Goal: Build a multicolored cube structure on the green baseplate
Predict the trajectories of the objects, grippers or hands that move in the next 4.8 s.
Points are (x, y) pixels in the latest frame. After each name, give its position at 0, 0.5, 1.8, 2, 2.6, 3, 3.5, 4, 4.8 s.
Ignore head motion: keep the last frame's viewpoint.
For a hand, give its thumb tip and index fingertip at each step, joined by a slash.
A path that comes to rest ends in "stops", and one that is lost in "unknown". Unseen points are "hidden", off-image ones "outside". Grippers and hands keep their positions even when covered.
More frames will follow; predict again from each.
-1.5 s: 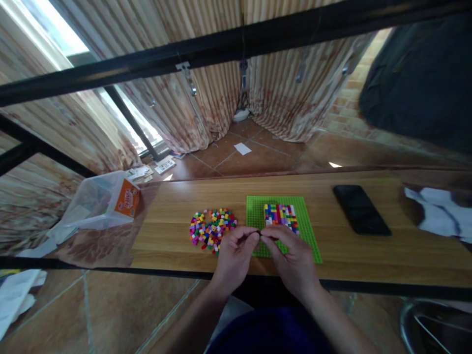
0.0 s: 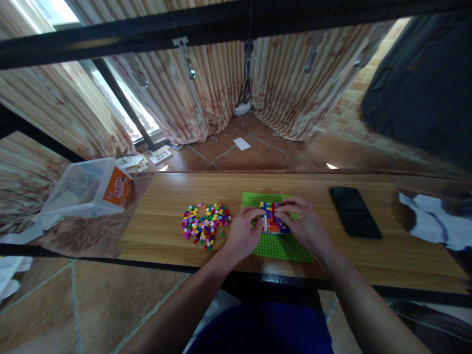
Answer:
small orange-red brick: hidden hidden hidden hidden hidden hidden hidden (196, 240) (272, 231)
left hand: (261, 220)/(268, 216) (260, 222)/(268, 216) (192, 246)/(198, 241) (193, 246)/(198, 243) (192, 242)/(197, 231) (194, 238)/(197, 237) (195, 240)/(198, 244) (195, 241)/(200, 237) (197, 235)/(200, 230)
right hand: (276, 212)/(274, 215) (277, 214)/(273, 215) (205, 236)/(203, 236) (206, 236)/(203, 235) (207, 235)/(203, 236) (205, 237)/(199, 235) (203, 237)/(201, 238) (200, 237)/(193, 234) (276, 231)/(273, 227)

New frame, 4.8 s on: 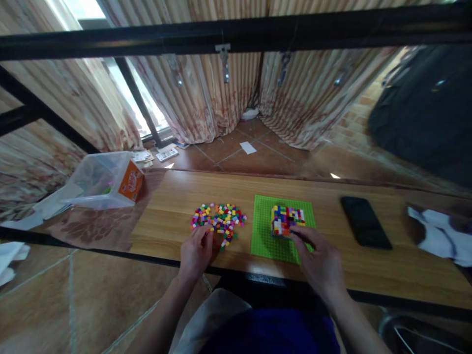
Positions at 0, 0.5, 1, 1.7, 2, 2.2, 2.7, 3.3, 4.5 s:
small orange-red brick: (288, 234) (291, 220) (290, 221) hidden hidden hidden hidden hidden hidden
right hand: (292, 234)/(289, 230) (293, 222)/(290, 220) (291, 221)/(290, 219) (305, 226)/(306, 219) (304, 225)/(302, 221) (298, 216)/(297, 213) (294, 217)/(293, 215) (290, 214)/(291, 213) (309, 218)/(308, 214)

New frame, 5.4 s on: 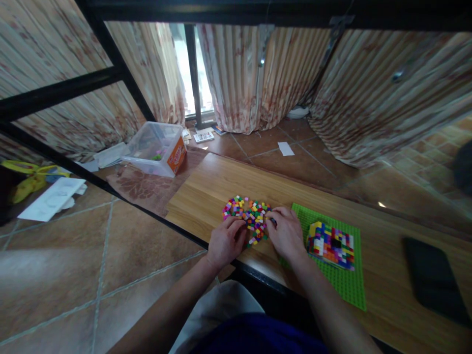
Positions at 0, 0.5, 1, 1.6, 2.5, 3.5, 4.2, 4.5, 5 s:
left hand: (245, 230)/(248, 226) (243, 227)/(246, 223) (243, 229)/(247, 224) (253, 231)/(253, 223) (249, 253)/(246, 260) (253, 239)/(250, 243) (254, 241)/(250, 244) (254, 241)/(250, 244) (251, 232)/(248, 236)
right hand: (269, 219)/(263, 218) (260, 220)/(256, 220) (253, 214)/(254, 217) (263, 224)/(263, 224) (268, 224)/(264, 224) (254, 217)/(249, 216) (249, 218)/(244, 215) (246, 219)/(246, 217) (250, 220)/(252, 223)

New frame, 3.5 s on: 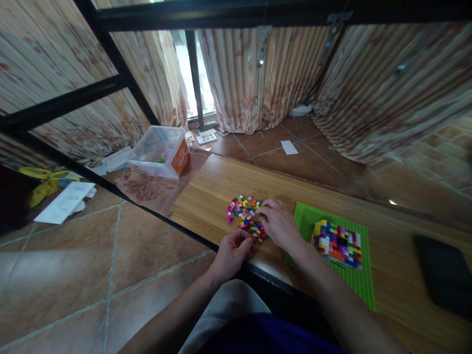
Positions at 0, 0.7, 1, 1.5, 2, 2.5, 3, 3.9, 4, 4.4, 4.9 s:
small yellow brick: hidden hidden hidden hidden hidden hidden hidden (276, 229) (278, 232) (284, 239) (289, 256)
small lavender brick: hidden hidden hidden (251, 219) (258, 233) (265, 240) (311, 262) (354, 235) (355, 237) (356, 242) (351, 243)
left hand: (257, 238)/(254, 242) (258, 240)/(254, 243) (258, 240)/(254, 243) (255, 231)/(252, 235) (259, 229)/(255, 241) (269, 240)/(264, 250) (257, 217)/(256, 224) (286, 238)/(285, 229) (287, 241)/(288, 230) (293, 244)/(291, 236) (295, 261)/(297, 257)
right hand: (258, 216)/(253, 216) (253, 217)/(247, 214) (250, 218)/(250, 217) (253, 219)/(256, 222) (257, 235)/(257, 237) (266, 242)/(265, 245) (313, 262)/(305, 256) (356, 241)/(350, 235) (355, 243)/(349, 238) (355, 247)/(350, 240) (351, 246)/(346, 237)

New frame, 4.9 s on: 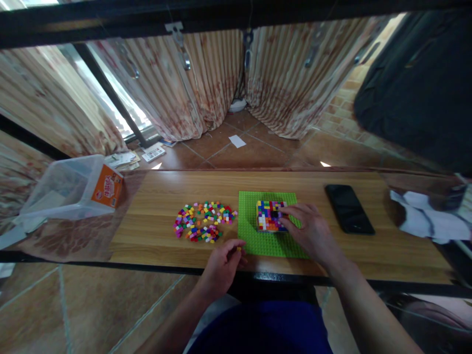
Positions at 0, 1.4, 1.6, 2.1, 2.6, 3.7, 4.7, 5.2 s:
small yellow brick: (239, 249) hidden hidden (238, 247) (249, 248) (282, 212) hidden hidden
left hand: (244, 251)/(247, 246) (241, 252)/(244, 245) (241, 251)/(244, 246) (244, 248)/(242, 245) (252, 253)/(253, 238) (238, 257)/(241, 249) (220, 226)/(227, 224) (225, 211)/(229, 209)
right hand: (281, 217)/(278, 211) (279, 216)/(278, 211) (279, 216)/(279, 212) (286, 232)/(282, 225) (253, 257)/(247, 246) (282, 216)/(279, 213) (303, 222)/(302, 216) (307, 228)/(303, 226)

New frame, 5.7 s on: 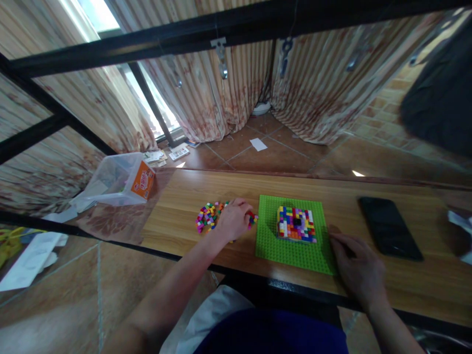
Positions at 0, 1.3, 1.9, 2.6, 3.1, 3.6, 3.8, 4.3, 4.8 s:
small red brick: hidden (229, 232) (232, 249) hidden hidden hidden hidden hidden hidden
small pale blue brick: hidden hidden hidden hidden hidden hidden (240, 222) (232, 240) (240, 228)
left hand: (246, 216)/(253, 214) (231, 231)/(229, 226) (235, 250)/(234, 250) (240, 254)/(243, 250) (239, 245)/(239, 241) (238, 244)/(239, 242) (237, 244)/(238, 243) (234, 238)/(234, 241) (223, 222)/(226, 223)
right hand: (334, 241)/(329, 239) (240, 260)/(236, 266) (234, 249)/(231, 250) (248, 229)/(242, 226) (250, 227)/(244, 224) (241, 221)/(242, 221) (241, 221)/(241, 223) (232, 241)/(228, 239) (239, 228)/(241, 225)

